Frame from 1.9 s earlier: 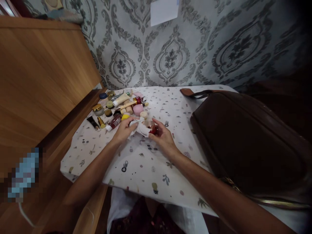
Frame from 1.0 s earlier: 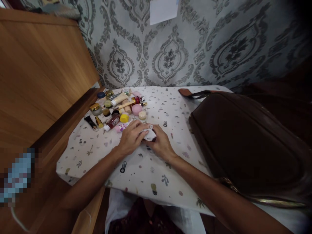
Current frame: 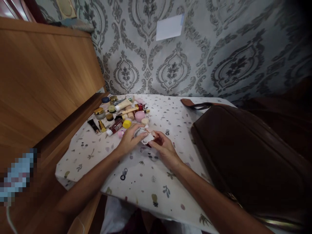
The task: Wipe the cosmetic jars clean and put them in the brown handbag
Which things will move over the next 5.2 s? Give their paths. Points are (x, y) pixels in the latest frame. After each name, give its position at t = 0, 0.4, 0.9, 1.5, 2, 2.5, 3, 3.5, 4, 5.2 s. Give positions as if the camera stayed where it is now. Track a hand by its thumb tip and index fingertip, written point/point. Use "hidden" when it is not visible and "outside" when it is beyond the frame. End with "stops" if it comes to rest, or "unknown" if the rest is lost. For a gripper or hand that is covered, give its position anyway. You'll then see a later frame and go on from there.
red cosmetic jar with rose-gold lid: (151, 138) (149, 137) (155, 133) (153, 134) (158, 132) (154, 135) (154, 135) (152, 136) (153, 136) (148, 143)
white wipe: (145, 136) (139, 132) (141, 135) (138, 131) (141, 133) (139, 136) (138, 134) (139, 130) (142, 135) (142, 135)
left hand: (146, 131)/(146, 128) (139, 127)/(141, 130) (141, 140)/(145, 130) (145, 134)/(144, 127) (140, 138)/(145, 131) (144, 130)/(144, 128) (143, 131)/(141, 126) (143, 131)/(146, 125) (144, 137)/(147, 134) (147, 138)/(148, 133)
right hand: (148, 140)/(149, 132) (151, 137)/(148, 133) (161, 131)/(154, 127) (159, 133)/(152, 131) (164, 130)/(156, 127) (158, 134)/(154, 129) (157, 134)/(154, 129) (154, 134)/(153, 131) (150, 138)/(155, 126) (143, 150)/(144, 136)

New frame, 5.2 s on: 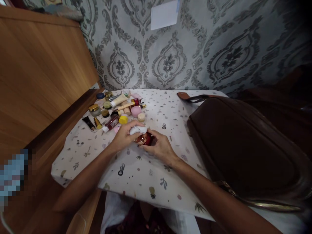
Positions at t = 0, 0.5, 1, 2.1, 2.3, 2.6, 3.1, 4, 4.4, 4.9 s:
red cosmetic jar with rose-gold lid: (144, 138) (151, 133) (148, 137) (147, 135) stops
right hand: (140, 146)/(140, 132) (144, 138)/(147, 127) (141, 141)/(144, 128) (146, 134)/(146, 125) (148, 132)/(146, 125) (147, 132)/(145, 124) (149, 129)/(148, 125) (151, 129)/(149, 123) (150, 130)/(148, 124) (149, 131)/(148, 124)

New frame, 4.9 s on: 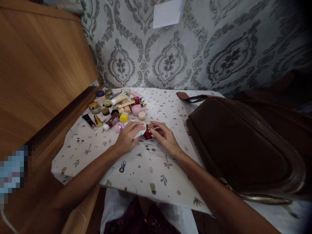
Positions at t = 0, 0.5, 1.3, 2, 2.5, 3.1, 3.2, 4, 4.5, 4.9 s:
white wipe: (140, 133) (139, 132) (140, 133) (139, 133) (146, 135) (140, 133) (143, 134) (140, 133) (144, 135) (142, 134)
left hand: (141, 133)/(147, 130) (139, 133)/(144, 130) (138, 135)/(146, 131) (138, 134)/(146, 131) (141, 138)/(150, 135) (139, 134)/(146, 130) (141, 135)/(148, 133) (139, 134)/(146, 131) (142, 137)/(150, 135) (141, 136)/(148, 132)
right hand: (150, 130)/(149, 123) (151, 130)/(148, 122) (152, 127)/(152, 122) (149, 130)/(148, 125) (154, 125)/(151, 124) (149, 131)/(150, 129) (150, 130)/(151, 129) (151, 130)/(151, 122) (153, 125)/(154, 126) (152, 129)/(152, 123)

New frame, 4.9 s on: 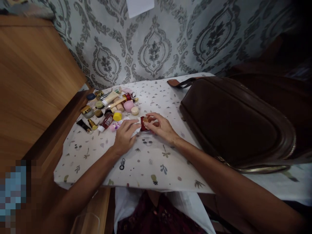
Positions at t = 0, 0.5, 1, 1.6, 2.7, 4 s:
red cosmetic jar with rose-gold lid: (145, 124) (148, 125) (146, 123) (146, 126) (145, 120) outside
white wipe: (136, 129) (138, 130) (146, 129) (135, 126) (134, 131) (210, 107)
brown leather handbag: (238, 124) (238, 124) (238, 124) (238, 124) (238, 124) (253, 129)
left hand: (135, 131)/(141, 127) (136, 132)/(143, 128) (148, 140)/(148, 140) (131, 131)/(138, 128) (133, 132)/(139, 128) (210, 111)/(230, 94)
right hand: (144, 123)/(144, 117) (146, 117)/(147, 122) (148, 114)/(149, 125) (148, 116)/(149, 125) (149, 114)/(145, 118) outside/(310, 74)

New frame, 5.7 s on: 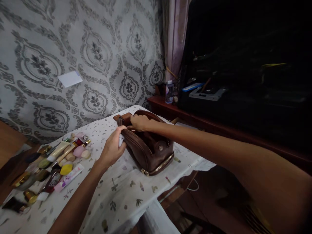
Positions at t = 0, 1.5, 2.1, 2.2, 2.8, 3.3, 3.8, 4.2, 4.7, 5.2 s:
white wipe: (121, 139) (103, 163) (70, 174) (55, 177) (63, 185) (47, 186) (40, 190) (18, 192) (22, 176) (32, 187)
frosted jar with gold lid: (22, 181) (22, 181) (22, 181) (22, 181) (22, 181) (22, 181) (22, 181) (22, 181) (23, 181) (44, 177)
left hand: (122, 142)/(126, 128) (105, 168)/(105, 152) (70, 176)/(74, 164) (60, 178)/(64, 167) (63, 182)/(66, 176) (51, 181)/(46, 179) (44, 184)/(45, 184) (22, 182)/(27, 185) (33, 172)/(23, 174) (41, 175)/(44, 170)

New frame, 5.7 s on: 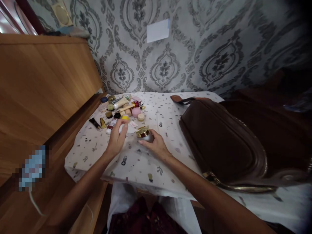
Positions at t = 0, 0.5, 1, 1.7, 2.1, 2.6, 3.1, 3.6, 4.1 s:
white wipe: (121, 129) (143, 133) (133, 137) (132, 139) (140, 142) (142, 135) (133, 134) (142, 139) (147, 140)
frosted jar with gold lid: (144, 135) (143, 143) (141, 140) (143, 136) (145, 135) (144, 142) (144, 137) (148, 137) (148, 143)
left hand: (128, 124)/(130, 124) (146, 131)/(148, 131) (134, 132)/(138, 129) (133, 138)/(133, 132) (140, 144)/(144, 142) (141, 131)/(142, 133) (135, 129)/(136, 129) (140, 137)/(146, 135) (144, 143)/(147, 143)
right hand: (138, 140)/(142, 131) (137, 148)/(137, 135) (136, 148)/(138, 133) (137, 143)/(140, 132) (140, 141)/(143, 130) (137, 147)/(139, 138) (137, 145)/(141, 131) (139, 144)/(142, 133) (142, 146)/(139, 132)

